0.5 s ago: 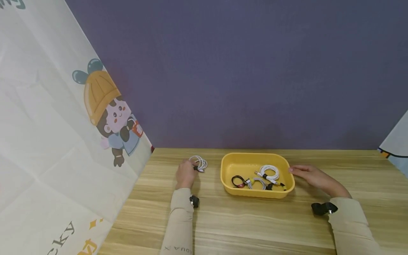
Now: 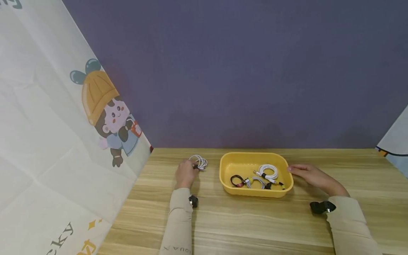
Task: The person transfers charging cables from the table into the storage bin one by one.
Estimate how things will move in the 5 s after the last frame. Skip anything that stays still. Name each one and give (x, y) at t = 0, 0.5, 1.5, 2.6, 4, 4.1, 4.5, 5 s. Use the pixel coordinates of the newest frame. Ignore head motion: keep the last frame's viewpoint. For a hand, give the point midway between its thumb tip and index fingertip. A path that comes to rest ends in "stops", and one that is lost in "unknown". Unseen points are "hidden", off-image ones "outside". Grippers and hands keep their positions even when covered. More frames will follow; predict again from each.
coiled white charging cable with black tie: (198, 163) (198, 159) (203, 156) (208, 153) (216, 151) (217, 151) (221, 152) (228, 153)
left hand: (199, 168) (200, 164) (205, 161) (210, 158) (218, 156) (219, 156) (224, 157) (230, 159)

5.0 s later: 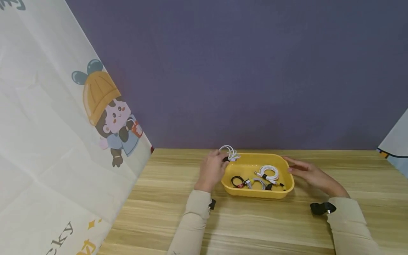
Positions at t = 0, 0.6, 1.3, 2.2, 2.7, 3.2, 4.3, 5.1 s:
coiled white charging cable with black tie: (229, 154) (234, 156) (238, 159) (238, 160) (240, 161) (243, 165) (245, 168) (245, 168)
left hand: (231, 160) (236, 162) (240, 165) (241, 166) (243, 168) (244, 173) (243, 177) (242, 177)

